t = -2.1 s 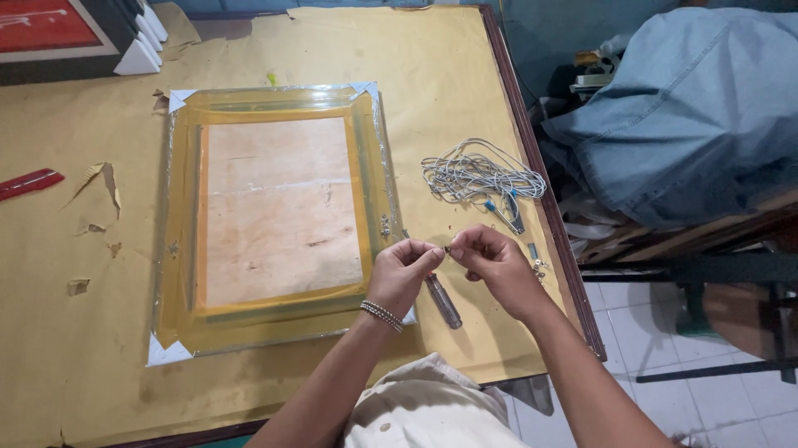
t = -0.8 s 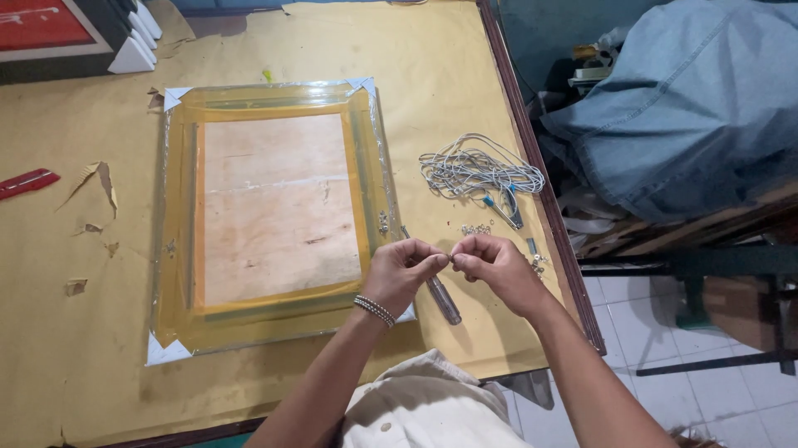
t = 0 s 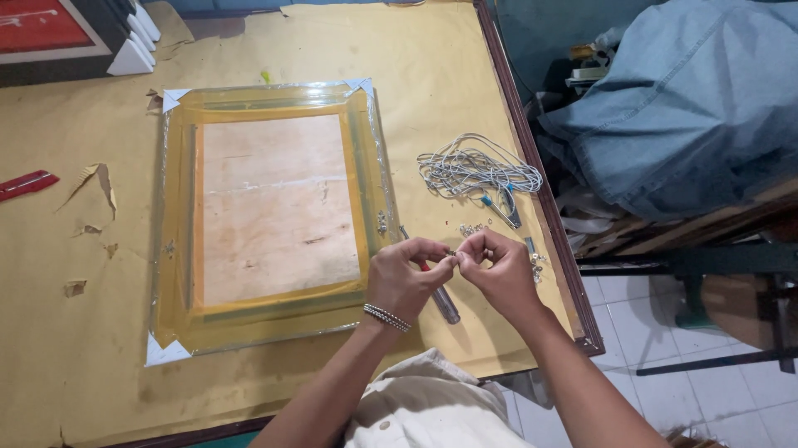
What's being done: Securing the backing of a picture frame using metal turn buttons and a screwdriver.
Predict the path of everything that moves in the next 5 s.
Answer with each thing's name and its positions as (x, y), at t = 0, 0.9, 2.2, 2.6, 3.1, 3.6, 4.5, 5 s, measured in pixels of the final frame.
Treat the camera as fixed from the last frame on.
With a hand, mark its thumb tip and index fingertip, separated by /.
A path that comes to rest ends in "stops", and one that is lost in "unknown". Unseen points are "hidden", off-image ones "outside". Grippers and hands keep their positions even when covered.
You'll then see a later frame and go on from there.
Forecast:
small metal turn button: (455, 255) (446, 241) (450, 255) (445, 246) (450, 250) (443, 245) (446, 246) (451, 246)
left hand: (455, 260)/(449, 249) (441, 246)/(442, 242) (448, 248)/(450, 248) (441, 242)/(441, 243) (445, 256)/(444, 257) (443, 251)/(441, 251) (435, 254)/(437, 254) (441, 247)/(440, 247)
right hand: (458, 259)/(462, 260) (450, 245)/(446, 241) (458, 260)/(451, 252) (451, 249)/(451, 255) (456, 249)/(463, 260) (447, 251)/(445, 239) (444, 253)/(445, 239) (460, 244)/(454, 245)

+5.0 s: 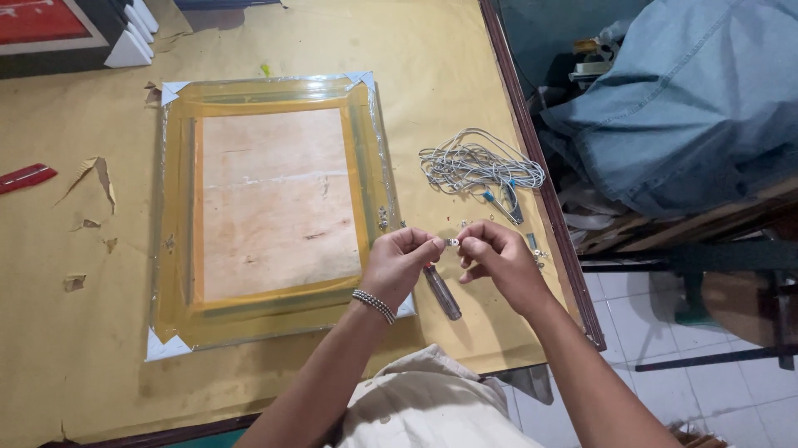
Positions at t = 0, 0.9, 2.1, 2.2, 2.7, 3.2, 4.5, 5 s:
right hand: (461, 241)/(456, 242) (458, 243)/(461, 251) (453, 241)/(454, 252) (455, 242)/(456, 254) (470, 230)/(452, 238) (454, 252)/(450, 240) (458, 249)/(482, 243) (460, 241)/(482, 237)

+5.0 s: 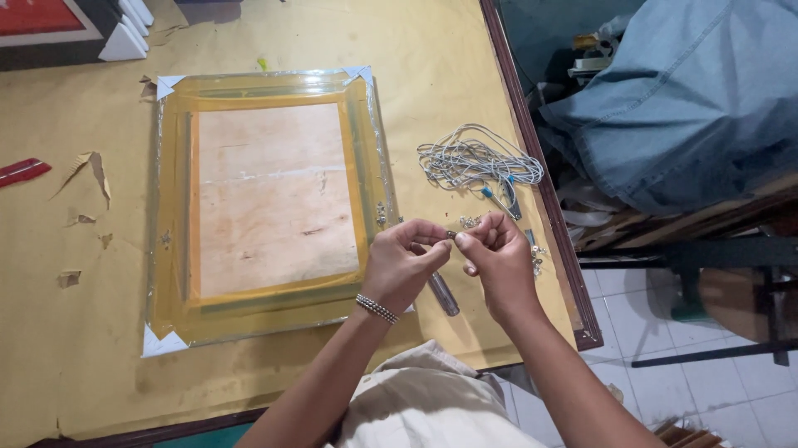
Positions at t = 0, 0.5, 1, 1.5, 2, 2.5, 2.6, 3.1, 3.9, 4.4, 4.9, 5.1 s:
small metal turn button: (451, 235) (442, 233) (436, 239) (462, 247) (434, 261) (359, 256) (343, 262) (286, 270) (304, 245) (287, 246) (250, 258) (236, 264)
left hand: (449, 246)/(449, 236) (442, 236)/(441, 228) (437, 244)/(436, 234) (463, 253)/(459, 240) (434, 263)/(432, 252) (357, 263)/(355, 253) (342, 264)/(341, 252) (286, 278)/(290, 270) (305, 252)/(306, 246) (283, 257)/(280, 255) (242, 273)/(234, 280) (231, 279)/(221, 283)
right hand: (459, 237)/(480, 233) (447, 244)/(450, 231) (522, 249)/(520, 241) (522, 245)/(517, 238) (514, 230)/(519, 238) (384, 264)/(376, 250) (356, 278)/(348, 263) (289, 276)/(286, 263) (312, 252)/(311, 245) (294, 248)/(292, 254) (261, 260)/(258, 273) (246, 257)/(243, 283)

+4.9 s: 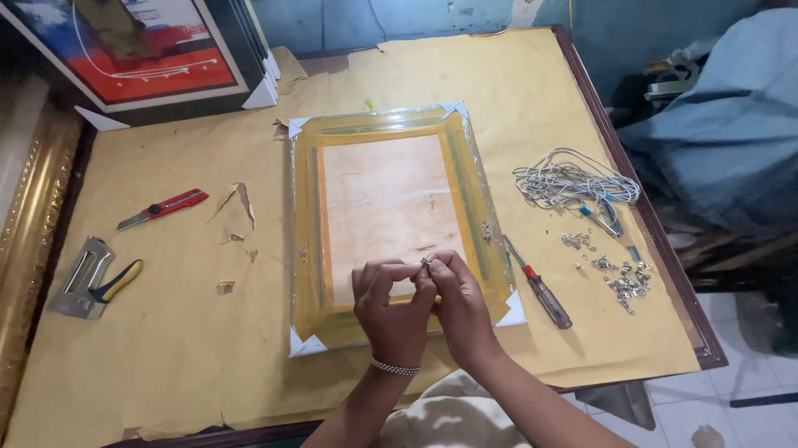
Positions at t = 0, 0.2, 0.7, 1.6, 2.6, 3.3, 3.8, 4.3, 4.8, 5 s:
screwdriver with clear handle and red collar: (535, 281) (535, 281) (535, 281) (535, 281) (555, 271) (361, 304) (360, 279) (340, 255) (327, 260) (322, 259)
small metal turn button: (425, 263) (413, 268) (404, 269) (409, 276) hidden hidden (300, 263) (313, 262) stops
left hand: (417, 275)/(417, 280) (407, 281)/(404, 283) (393, 275)/(389, 277) (398, 282)/(392, 281) (307, 279)/(305, 278) (295, 281)/(299, 275) (297, 271)/(298, 264) (309, 265)/(312, 259) stops
right hand: (433, 264)/(429, 276) (424, 261)/(416, 284) (414, 274)/(410, 273) (437, 266)/(418, 288) (547, 287)/(557, 275) (347, 303)/(349, 293) (367, 308)/(363, 279) (348, 270)/(339, 251) (333, 272)/(327, 258) (332, 270)/(318, 261)

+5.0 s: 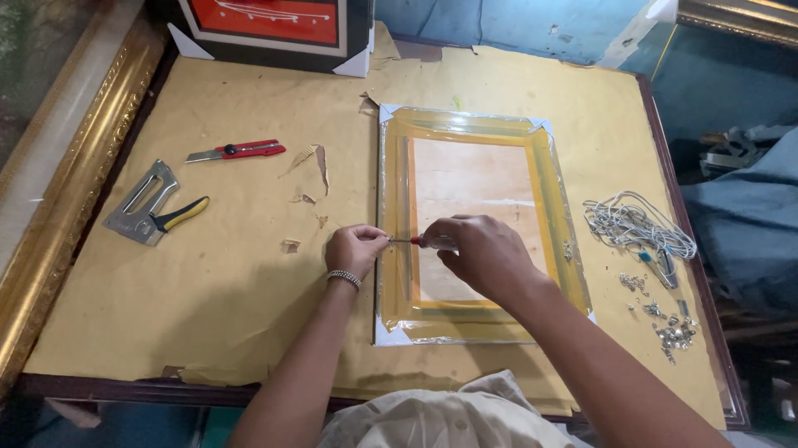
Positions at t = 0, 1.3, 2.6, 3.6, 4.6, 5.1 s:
screwdriver with clear handle and red collar: (425, 241) (395, 224) (413, 219) (413, 222) stops
right hand: (446, 255)/(431, 243) (399, 224)/(394, 222) (416, 216)/(405, 216) (410, 220)/(426, 218) (434, 209)/(421, 193) (421, 201)/(435, 216)

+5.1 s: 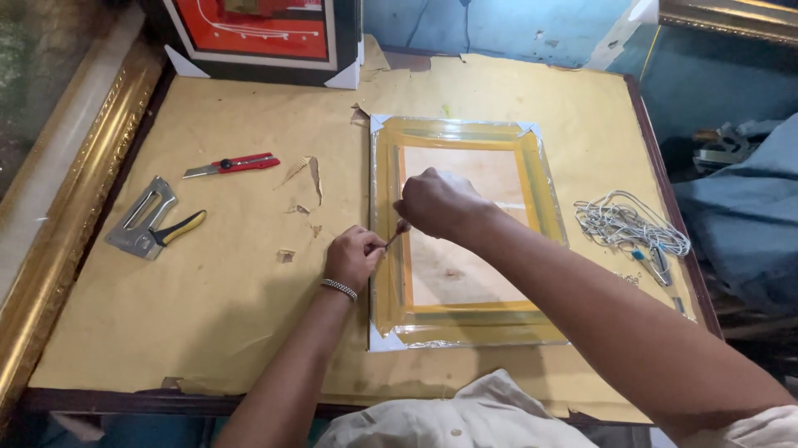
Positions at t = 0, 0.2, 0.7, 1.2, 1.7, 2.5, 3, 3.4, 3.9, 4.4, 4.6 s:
right hand: (406, 207)/(421, 222) (403, 224)/(426, 212) (403, 198)/(411, 209) (419, 215)/(410, 226) (411, 205)/(399, 199) (428, 209)/(411, 217) (394, 222)/(404, 220) (405, 216)/(416, 223) (421, 216)/(405, 213) (408, 205)/(419, 214) (422, 220)/(403, 215)

